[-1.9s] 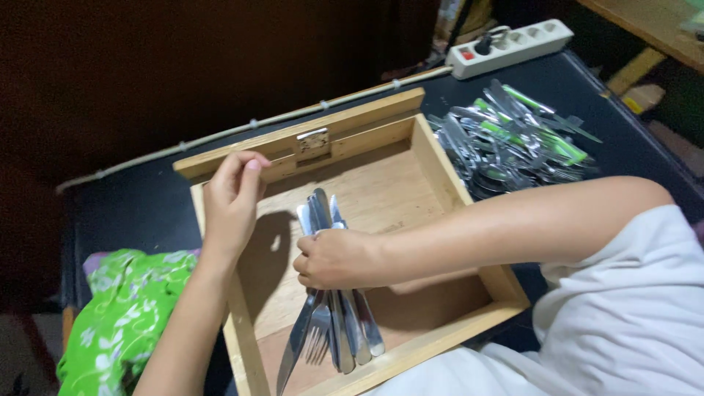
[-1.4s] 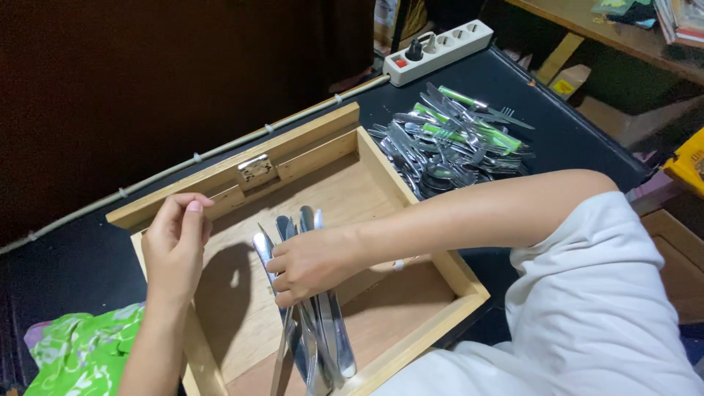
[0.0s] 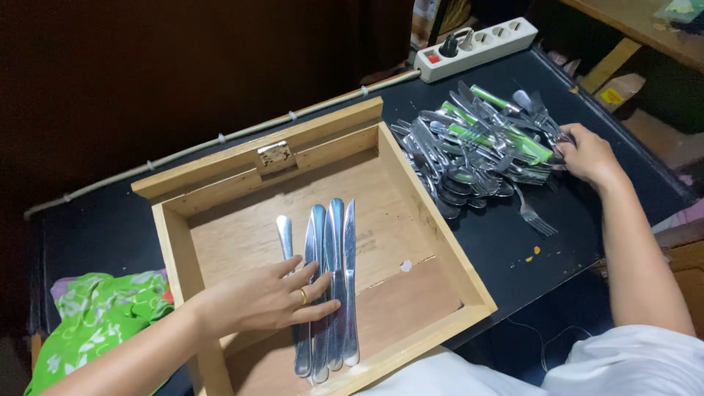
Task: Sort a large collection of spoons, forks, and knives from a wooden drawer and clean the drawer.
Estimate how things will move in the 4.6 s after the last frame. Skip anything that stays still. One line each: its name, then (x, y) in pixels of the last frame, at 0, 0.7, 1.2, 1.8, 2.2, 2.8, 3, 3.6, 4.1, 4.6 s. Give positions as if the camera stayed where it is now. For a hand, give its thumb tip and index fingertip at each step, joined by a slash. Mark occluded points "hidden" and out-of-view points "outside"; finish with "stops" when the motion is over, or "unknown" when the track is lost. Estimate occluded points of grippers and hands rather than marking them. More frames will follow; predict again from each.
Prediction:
bunch of cutlery with a fork and knives: (550, 130) (537, 138) (537, 138) (537, 138) (537, 138) (537, 138) (537, 138) hidden hidden hidden
small bunch of steel table knives: (344, 280) (350, 281) (367, 280) (377, 277) (377, 262) (567, 120) (546, 135) (560, 135) stops
bunch of steel table knives: (306, 291) (320, 290) (316, 295) (303, 292) (289, 284) (255, 199) (243, 153) (314, 45) (489, 116) (531, 133)
left hand: (293, 308)/(339, 300) (315, 299)/(324, 289) (312, 300)/(319, 289) (307, 298)/(315, 288) (291, 292)/(303, 288) (262, 179)/(265, 169) (233, 149)/(242, 141) (350, 52)/(372, 75) (437, 139)/(417, 105) (125, 255)/(127, 228)
right hand: (558, 143)/(561, 134) (367, 261)/(334, 250) (359, 278)/(351, 274) (372, 279)/(365, 276) (381, 268)/(369, 273) (560, 119)/(565, 113) (543, 137)/(546, 117) (477, 108)/(441, 77) (477, 139)/(481, 147) (531, 143)/(538, 128)

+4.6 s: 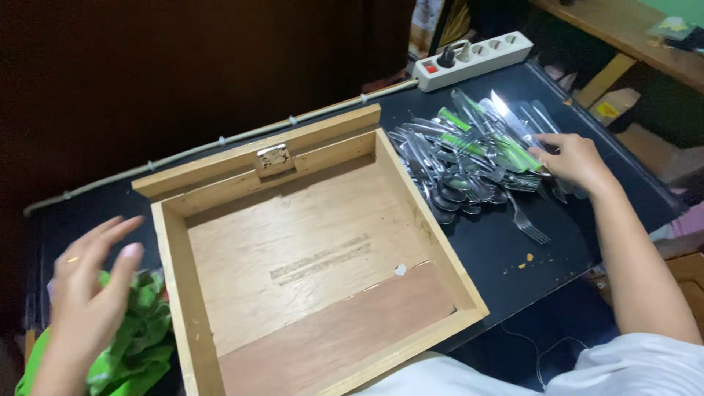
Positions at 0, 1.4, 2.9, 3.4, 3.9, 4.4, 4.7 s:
green floral cloth: (123, 335) (344, 214) (369, 283) (337, 202) (325, 267) (273, 229) (238, 265)
bunch of steel table knives: (530, 143) (479, 161) stops
left hand: (138, 252)/(140, 226) (164, 178)/(129, 147) (163, 190)/(170, 183) stops
right hand: (530, 153)/(537, 138) (345, 231)/(342, 168) (423, 292)/(390, 270) (366, 200)/(347, 174) (358, 259)/(324, 243) (289, 265)/(263, 237) (250, 322)/(217, 303)

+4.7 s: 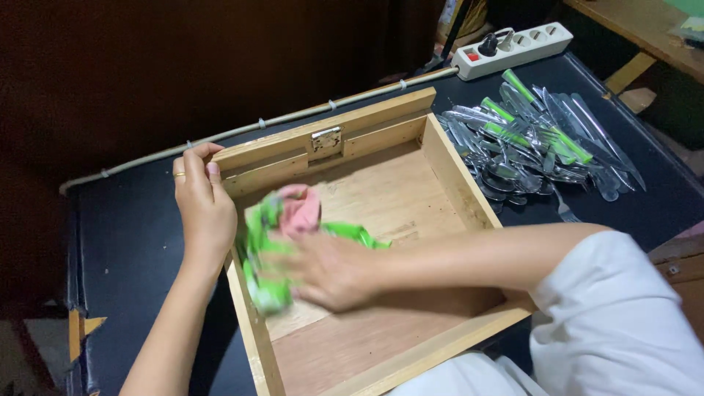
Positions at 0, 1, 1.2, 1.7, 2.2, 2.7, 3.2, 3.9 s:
wooden drawer: (365, 250) (365, 250) (365, 250) (365, 250) (365, 250) (365, 255) (293, 207) (195, 191)
green floral cloth: (284, 240) (400, 212) (417, 216) (341, 295) (335, 315) (562, 249) (482, 206) (360, 193)
left hand: (211, 162)/(218, 153) (208, 162)/(215, 154) (209, 160)/(215, 152) (208, 163)/(213, 154) (207, 162)/(213, 153) (252, 234)/(186, 222) (153, 238)/(157, 235) (64, 200)/(59, 194)
right hand: (292, 298)/(258, 277) (390, 218)/(370, 175) (431, 201)/(412, 172) (360, 321)/(311, 322) (330, 326)/(306, 347) (475, 186)/(494, 194) (401, 160)/(430, 162) (300, 153)/(318, 156)

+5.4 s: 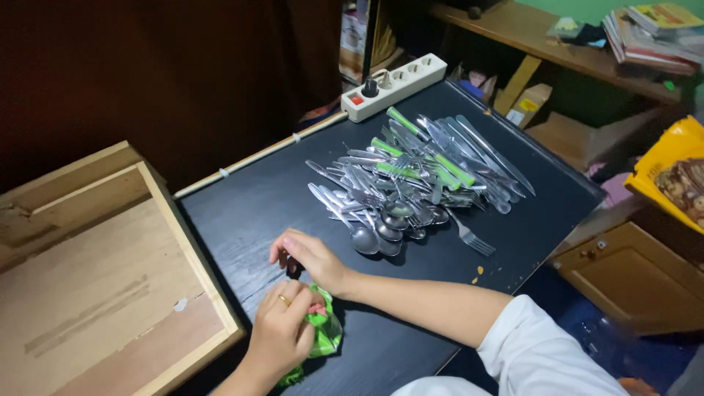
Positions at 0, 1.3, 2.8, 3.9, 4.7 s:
green floral cloth: (316, 330) (105, 342) (144, 342) stops
three steel table knives: hidden (480, 157) (526, 123) (269, 254) (261, 279)
left hand: (309, 319)/(315, 305) (166, 337)/(153, 313) (186, 282)/(176, 264) (279, 353)/(280, 321) (311, 308)/(283, 272)
right hand: (289, 241)/(277, 260) (480, 159)/(485, 155) (520, 136)/(529, 130) (283, 238)/(285, 234) (291, 253)/(301, 256)

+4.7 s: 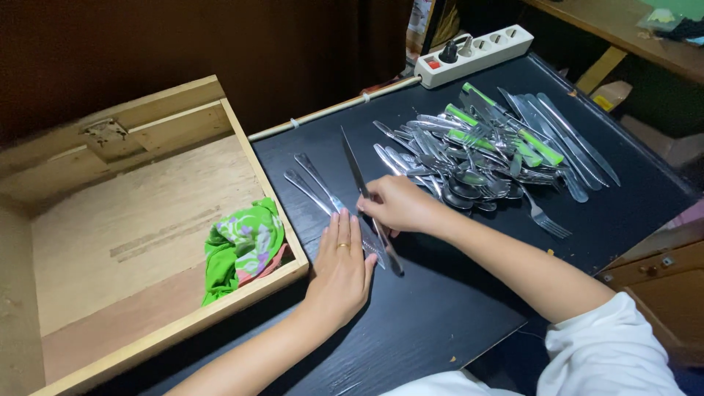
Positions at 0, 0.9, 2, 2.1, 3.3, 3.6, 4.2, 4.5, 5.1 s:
three steel table knives: (350, 209) (327, 174) (333, 142) (321, 137) (326, 145) stops
few steel table knives: (574, 140) (574, 140) (574, 140) (574, 140) (574, 140) (566, 144) (574, 142) (611, 122) (341, 127)
left hand: (372, 256)/(351, 218) (386, 275)/(373, 223) (343, 159)/(349, 117) (346, 155)/(345, 111) (380, 167)/(361, 143) (440, 208)/(436, 176) (423, 238)/(429, 206) (427, 236)/(432, 204) (421, 238)/(427, 207)
right hand: (359, 203)/(366, 209) (336, 186)/(327, 170) (393, 158)/(396, 138) (400, 182)/(404, 160) (579, 122)/(586, 121) (552, 156)/(569, 147) (562, 152)/(581, 146) (606, 118)/(615, 123) (337, 128)/(339, 123)

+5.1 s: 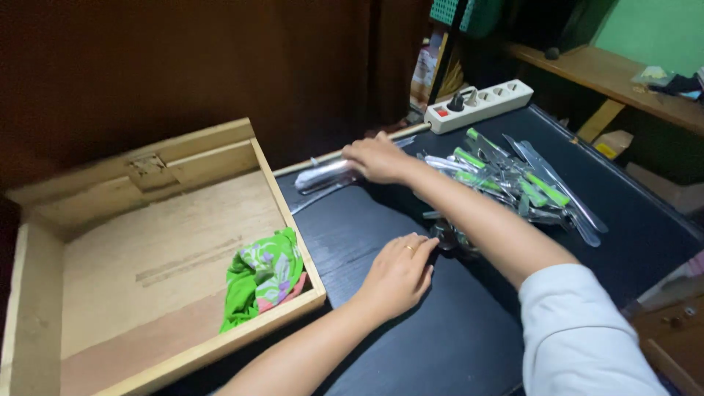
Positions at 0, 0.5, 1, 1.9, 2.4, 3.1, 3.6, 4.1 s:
few steel table knives: (352, 165) (340, 174) (329, 174) stops
pair of steel table knives: (556, 185) (556, 185) (556, 185) (569, 189) (574, 169) (616, 113) (365, 152) (352, 169)
right hand: (348, 166)/(349, 161) (341, 175)/(340, 169) (524, 123)/(524, 115) (556, 203)/(574, 208) (581, 185)/(590, 195) (620, 137)/(635, 142) (370, 155)/(376, 162) (355, 168)/(352, 163)

